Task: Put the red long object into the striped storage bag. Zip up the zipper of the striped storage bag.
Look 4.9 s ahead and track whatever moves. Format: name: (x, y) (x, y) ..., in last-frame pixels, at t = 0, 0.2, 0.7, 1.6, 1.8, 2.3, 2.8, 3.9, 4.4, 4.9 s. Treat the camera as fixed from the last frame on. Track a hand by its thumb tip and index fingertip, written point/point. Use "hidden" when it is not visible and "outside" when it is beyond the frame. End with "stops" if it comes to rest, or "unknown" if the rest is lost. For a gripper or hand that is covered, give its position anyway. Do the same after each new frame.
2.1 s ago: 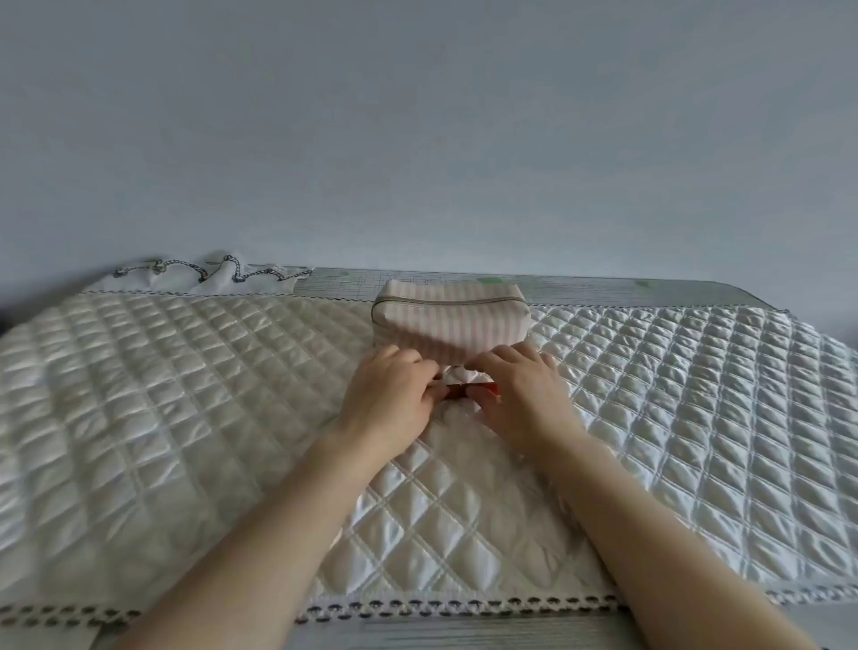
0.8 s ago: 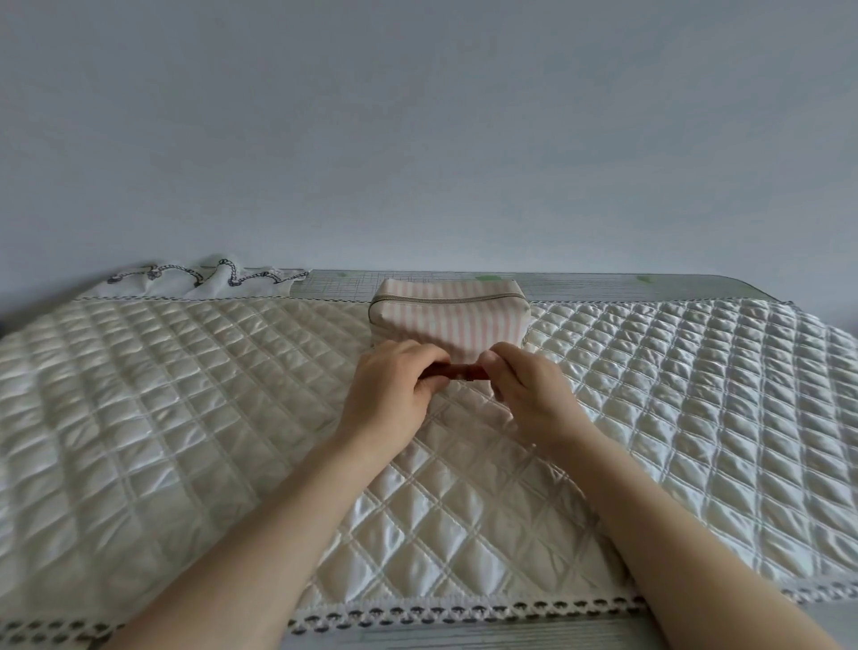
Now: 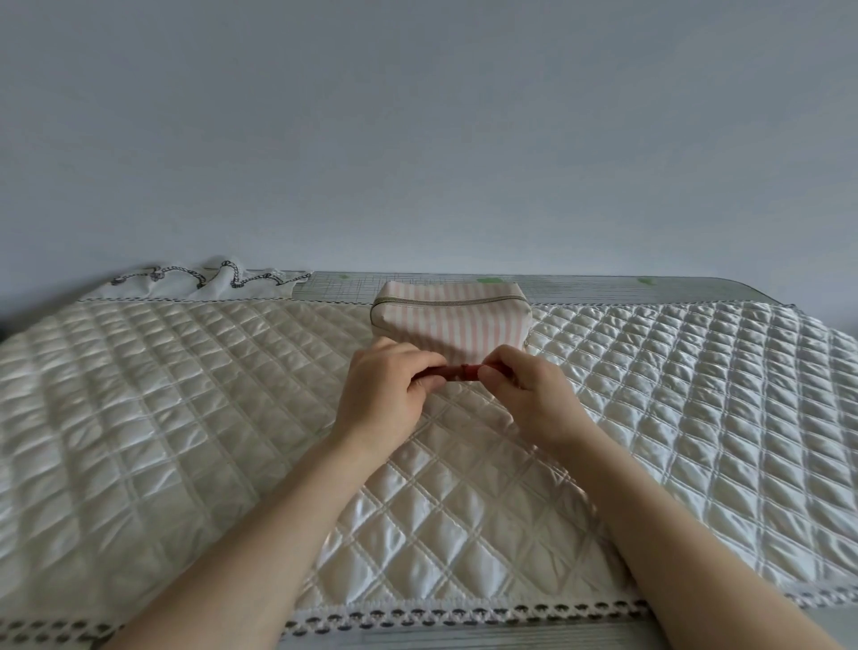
red rectangular tube: (454, 374) (455, 374) (453, 389) stops
left hand: (443, 377)/(450, 363) (445, 378)/(452, 366) (441, 389)/(448, 369) (449, 345)/(451, 326) (464, 317)/(462, 301) (509, 292)/(494, 274) (530, 301)/(511, 283) (536, 302)/(523, 295) stops
right hand: (481, 372)/(483, 379) (482, 370)/(485, 385) (478, 393)/(475, 380) (542, 330)/(535, 309) (553, 318)/(541, 296) (540, 325)/(518, 327) (540, 329)/(524, 333) (535, 287)/(535, 289) (528, 277)/(525, 276) (512, 275)/(513, 273)

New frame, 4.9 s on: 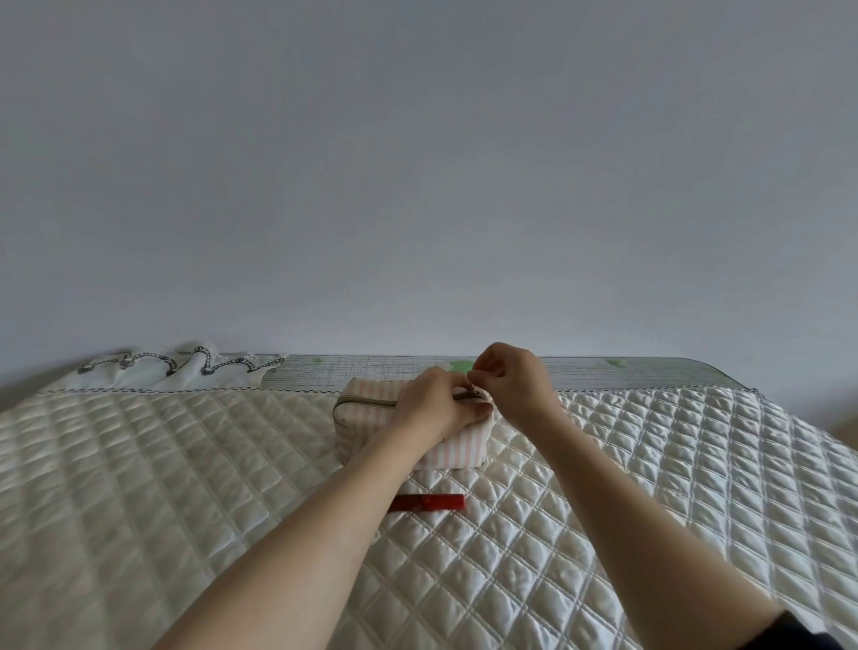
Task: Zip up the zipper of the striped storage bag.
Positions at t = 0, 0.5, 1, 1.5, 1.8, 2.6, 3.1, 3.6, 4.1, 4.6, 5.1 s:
left hand: (492, 403)/(483, 394) (481, 383)/(476, 386) (464, 383)/(464, 378) (460, 385)/(460, 378) (465, 386)/(465, 378) (447, 385)/(446, 382) (432, 379)/(429, 380) (420, 378)/(417, 379) (406, 379)/(402, 379) (391, 381)/(387, 378) (375, 382)/(372, 376)
right hand: (471, 375)/(472, 374) (478, 374)/(475, 375) (472, 399)/(468, 374) (470, 402)/(466, 381) (470, 403)/(460, 385) stops

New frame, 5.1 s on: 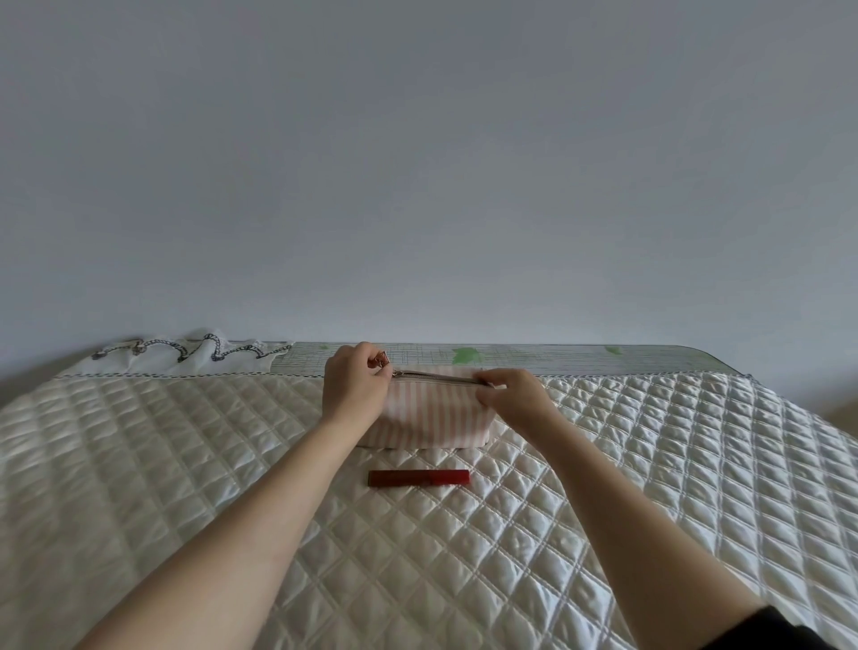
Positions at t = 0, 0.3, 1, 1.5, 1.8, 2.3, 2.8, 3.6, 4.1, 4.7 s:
left hand: (383, 365)/(380, 360) (379, 366)/(377, 362) (364, 367)/(363, 370) (356, 367)/(356, 368) (362, 363)/(354, 371) (349, 370)/(347, 369) (337, 375)/(338, 374) (323, 401)/(329, 395) (322, 408)/(330, 404) (324, 403)/(330, 394)
right hand: (478, 390)/(471, 373) (480, 390)/(471, 373) (483, 393)/(473, 376) (478, 383)/(472, 358) (412, 382)/(415, 351) (404, 391)/(406, 368) (405, 392)/(405, 372) (405, 393)/(406, 375) (404, 394)/(406, 376) (425, 406)/(415, 396)

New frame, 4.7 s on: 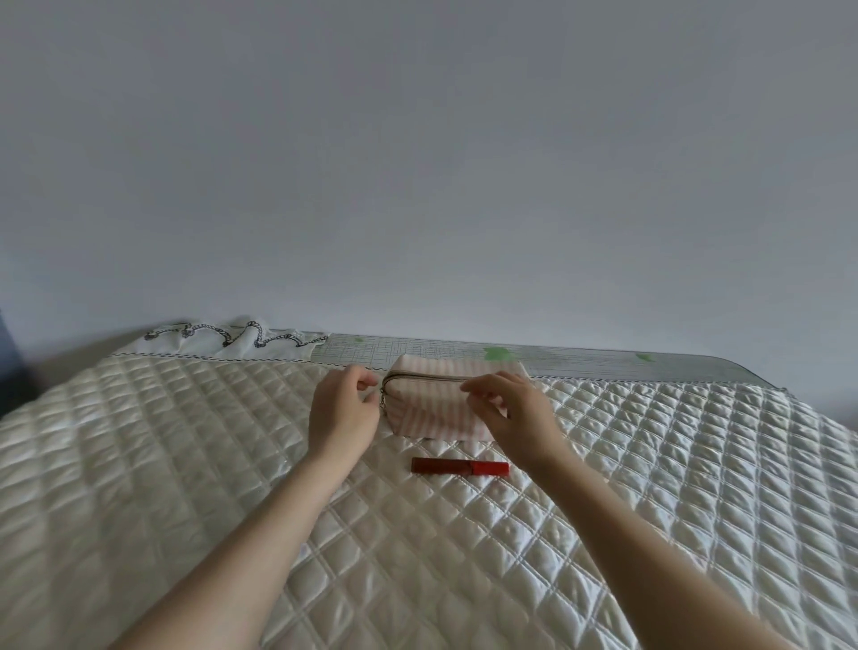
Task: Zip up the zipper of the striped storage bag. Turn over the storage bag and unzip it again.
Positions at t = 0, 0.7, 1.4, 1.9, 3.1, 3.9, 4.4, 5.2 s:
red rectangular tube: (460, 466) (460, 466) (481, 429) (452, 394) (444, 396) hidden hidden hidden
left hand: (370, 392)/(376, 383) (439, 411)/(439, 382) (423, 423)/(438, 409) (429, 432)/(441, 424) (428, 427)/(435, 419) (377, 407)/(377, 374) (387, 402)/(391, 399) (371, 371)/(377, 389)
right hand: (470, 398)/(460, 389) (458, 469)/(451, 446) (495, 435)/(487, 421) (467, 388)/(461, 382) (455, 394)/(461, 401) (455, 367)/(449, 365) (393, 393)/(402, 351) (391, 395)/(403, 352)

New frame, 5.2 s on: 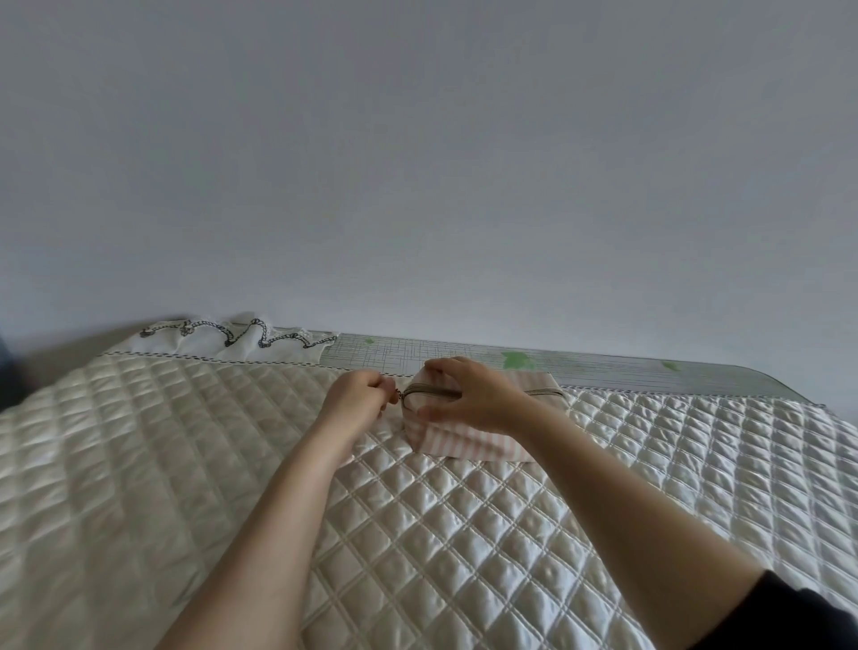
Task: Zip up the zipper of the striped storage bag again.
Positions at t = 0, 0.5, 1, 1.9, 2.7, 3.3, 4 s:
left hand: (389, 382)/(397, 403) (400, 367)/(404, 391) (413, 365)/(414, 388) (428, 354)/(425, 380) (431, 396)/(441, 366) (421, 399)/(437, 364) (421, 399)/(438, 365)
right hand: (413, 411)/(425, 361) (414, 411)/(423, 369) (414, 411)/(426, 377) (422, 383)/(424, 376) (445, 379)/(442, 373) (457, 373)/(455, 371) (473, 372)/(472, 370)

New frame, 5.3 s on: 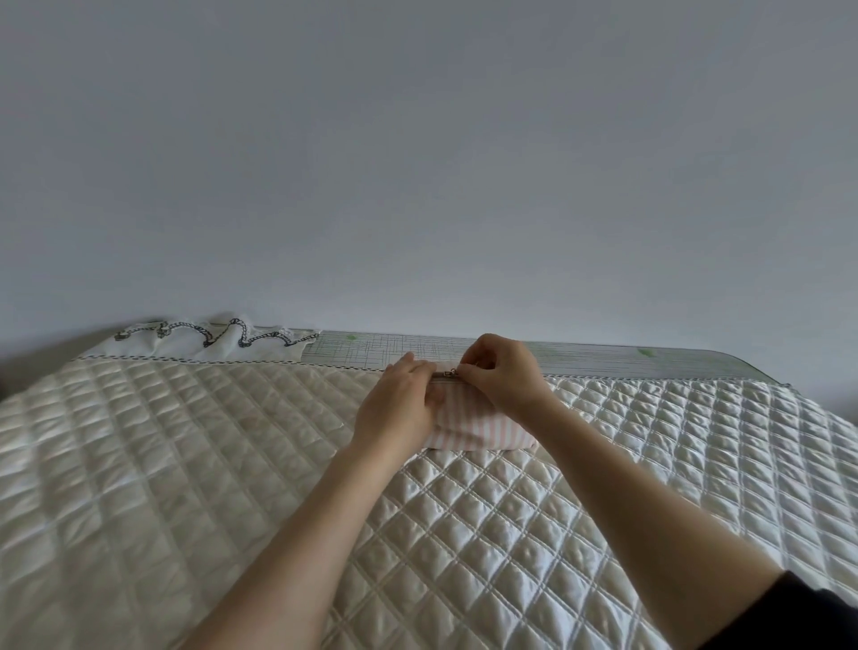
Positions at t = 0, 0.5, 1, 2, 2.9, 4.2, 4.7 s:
left hand: (435, 388)/(433, 360) (434, 389)/(442, 361) (437, 384)/(445, 358) (437, 388)/(447, 359) (456, 382)/(447, 364) (454, 388)/(435, 366) (451, 387)/(430, 364)
right hand: (457, 368)/(462, 366) (473, 368)/(478, 367) (483, 367)/(485, 365) (518, 369)/(519, 366) (544, 373)/(545, 368) (573, 397)/(565, 397) (568, 415)/(558, 418)

